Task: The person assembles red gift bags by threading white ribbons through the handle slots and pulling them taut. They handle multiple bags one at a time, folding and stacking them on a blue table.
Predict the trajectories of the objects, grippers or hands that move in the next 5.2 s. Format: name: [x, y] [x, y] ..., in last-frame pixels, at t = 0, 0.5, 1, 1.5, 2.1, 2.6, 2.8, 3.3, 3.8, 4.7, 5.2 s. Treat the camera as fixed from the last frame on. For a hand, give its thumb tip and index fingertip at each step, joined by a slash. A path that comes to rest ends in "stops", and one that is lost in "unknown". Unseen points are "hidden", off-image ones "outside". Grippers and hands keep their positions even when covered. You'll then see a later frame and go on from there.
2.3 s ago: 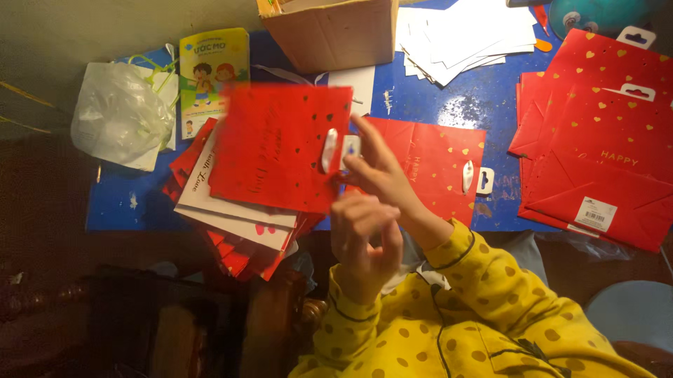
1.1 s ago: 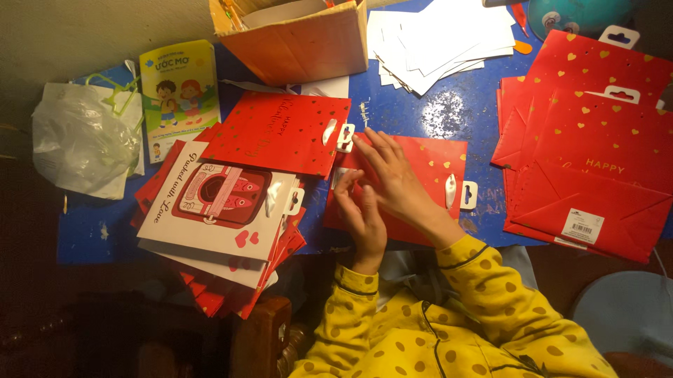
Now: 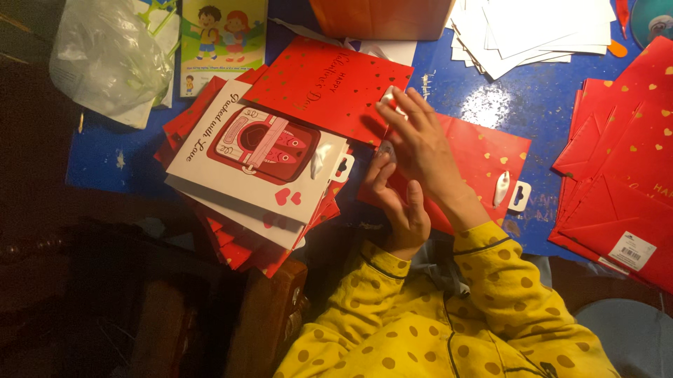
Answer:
red Valentine's gift bag with white handle: [329, 90] [280, 101] [266, 153] stops
red gift bag with gold hearts and barcode: [631, 200] [631, 200] [631, 200] [631, 200] [631, 200] [631, 200] [631, 200] [631, 200] [628, 197] [629, 213] [464, 178]
white satin ribbon: hidden hidden [356, 80] [428, 104] [477, 151] [483, 155] [483, 149] [479, 136] [476, 126] [468, 113] [409, 109]
left hand: [413, 185]/[391, 164] [411, 177]/[394, 156] [412, 144]/[395, 116] [449, 154]/[437, 121] [433, 169]/[447, 157] [457, 191]/[451, 186] [451, 179]/[458, 172] [460, 184]/[467, 173] [459, 176]/[468, 164] [450, 163]/[459, 154] [420, 144]/[428, 131]
right hand: [394, 138]/[383, 109] [368, 168]/[354, 147] [350, 229]/[337, 201] [478, 171]/[474, 154] [502, 178]/[503, 160] [508, 204]/[510, 185] [514, 204]/[522, 174] [593, 192]/[627, 164] [591, 168]/[653, 107] [651, 151]/[664, 143] [519, 150]/[536, 122]

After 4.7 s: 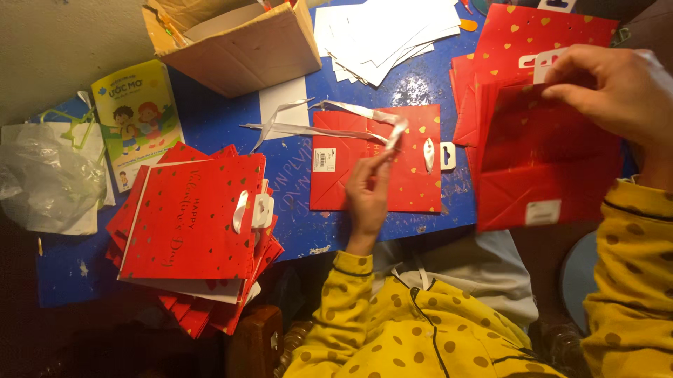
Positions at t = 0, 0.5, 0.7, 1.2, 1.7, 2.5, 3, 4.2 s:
red gift bag with gold hearts and barcode: [547, 152] [399, 172] [366, 162] [362, 160] stops
white satin ribbon: [379, 116] [318, 133] [317, 150] [324, 152] [320, 151] [329, 152] [333, 154] [334, 157]
left hand: [387, 162]/[392, 151] [344, 158]/[346, 144] [370, 162]/[370, 141] [387, 164]/[386, 150] [395, 159]/[391, 153] [407, 174]/[402, 173] [406, 175]/[401, 174] [410, 170]/[411, 162]
right hand: [547, 92]/[556, 81] [442, 129]/[445, 100] [422, 149]/[427, 114] [421, 160]/[420, 127] [424, 152]/[419, 136] [426, 156]/[417, 147] [429, 170]/[417, 160] [429, 168]/[421, 158]

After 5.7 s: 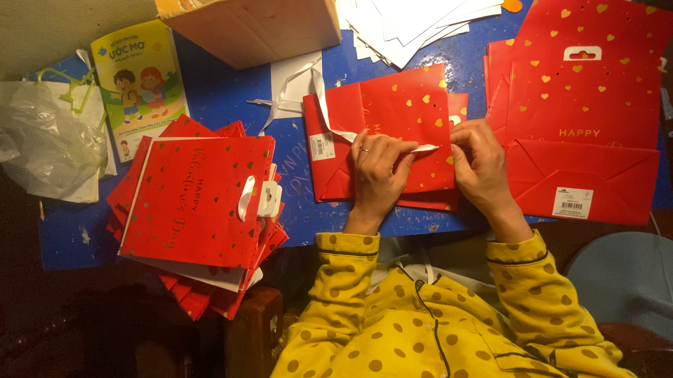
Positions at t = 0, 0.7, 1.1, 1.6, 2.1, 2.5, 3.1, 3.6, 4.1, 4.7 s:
white satin ribbon: [349, 136] [368, 138] [350, 137] [348, 138] [351, 137] [376, 115] [381, 118] [387, 104] [379, 94] [370, 124]
left hand: [414, 155]/[413, 146] [417, 161]/[415, 154] [430, 163]/[419, 148] [425, 155]/[416, 152] [425, 157]/[414, 155] [419, 147]/[415, 130] [428, 152]/[422, 146] [426, 146]/[404, 133] [420, 158]/[431, 129] [426, 153]/[422, 149]
right hand: [453, 144]/[454, 142] [458, 136]/[459, 113] [448, 147]/[455, 119] [441, 149]/[443, 124] [432, 145]/[429, 143] [434, 147]/[431, 144] [432, 148]/[434, 146] [451, 143]/[445, 125] [435, 161]/[438, 125] [474, 135]/[478, 124]

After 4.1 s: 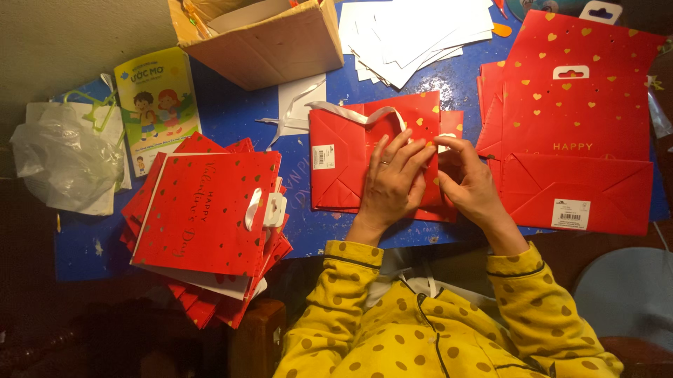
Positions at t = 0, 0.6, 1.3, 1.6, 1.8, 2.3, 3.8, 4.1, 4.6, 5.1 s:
red gift bag with gold hearts and barcode: [375, 152] [377, 152] [375, 152] [375, 151] [380, 148] [386, 140] [384, 138] [384, 139] [380, 139] [380, 143]
white satin ribbon: [381, 112] [373, 140] [372, 148] [375, 146] [372, 143] [373, 165] [383, 192] [384, 190] [398, 215] [394, 196]
left hand: [421, 172]/[431, 145] [426, 168]/[423, 164] [409, 155]/[401, 155] [417, 163]/[410, 158] [415, 163]/[406, 158] [317, 162]/[307, 155] [325, 204]/[287, 138] [335, 204]/[298, 138] [350, 267]/[340, 234] [358, 222]/[332, 219]
right hand: [436, 175]/[437, 141] [472, 151]/[476, 140] [439, 167]/[438, 160] [430, 169]/[437, 167] [441, 155]/[443, 159] [444, 152]/[449, 159] [438, 150]/[443, 151] [439, 150]/[444, 150] [434, 150]/[449, 122] [416, 168]/[429, 163]

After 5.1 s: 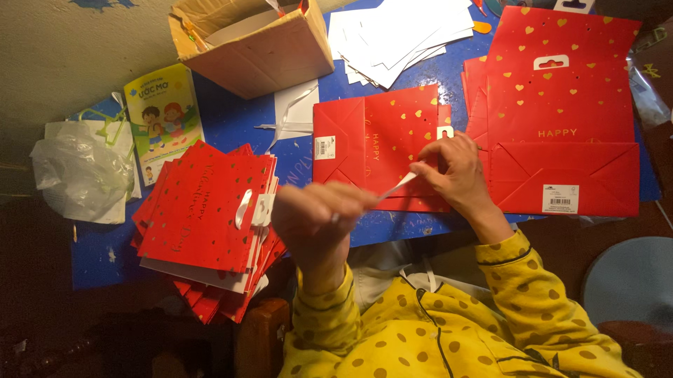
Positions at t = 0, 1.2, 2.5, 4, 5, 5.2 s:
red gift bag with gold hearts and barcode: [376, 144] [379, 155] stops
white satin ribbon: [389, 192] [392, 209] [381, 201] [401, 161] stops
left hand: [349, 215]/[325, 213] [415, 130]/[409, 119] [414, 134]/[410, 119] [403, 124]/[405, 114] stops
right hand: [413, 166]/[425, 161] [454, 117]/[440, 108] [433, 122]/[432, 119] [450, 114]/[447, 106] [433, 134]/[431, 120] [431, 125]/[431, 120]

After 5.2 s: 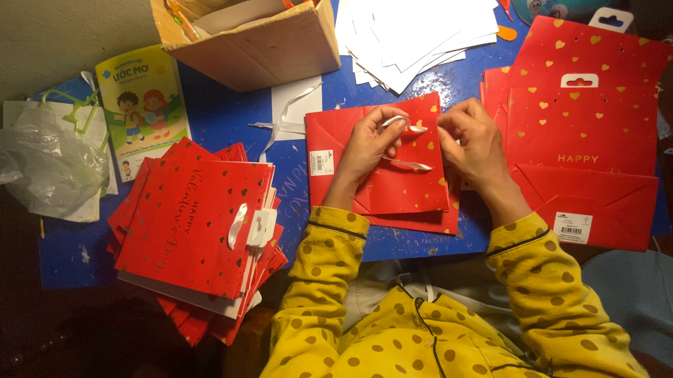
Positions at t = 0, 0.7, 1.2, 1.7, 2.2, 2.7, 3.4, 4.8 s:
white satin ribbon: [400, 162] [399, 159] [399, 159] [399, 159] [404, 143] [412, 143] [419, 148] [433, 139]
left hand: [403, 121]/[407, 118] [405, 119]/[410, 116] [405, 121]/[407, 119] [406, 120]/[394, 128] [378, 105]/[394, 127] [399, 123]/[419, 119] [408, 132]/[417, 111] [437, 135]/[426, 124]
right hand: [436, 129]/[437, 123] [439, 120]/[440, 119] [436, 123]/[436, 120] [433, 127]/[432, 120] [433, 129]/[432, 116] [439, 124]/[437, 112] [440, 129]/[439, 114] [478, 79]/[472, 77]

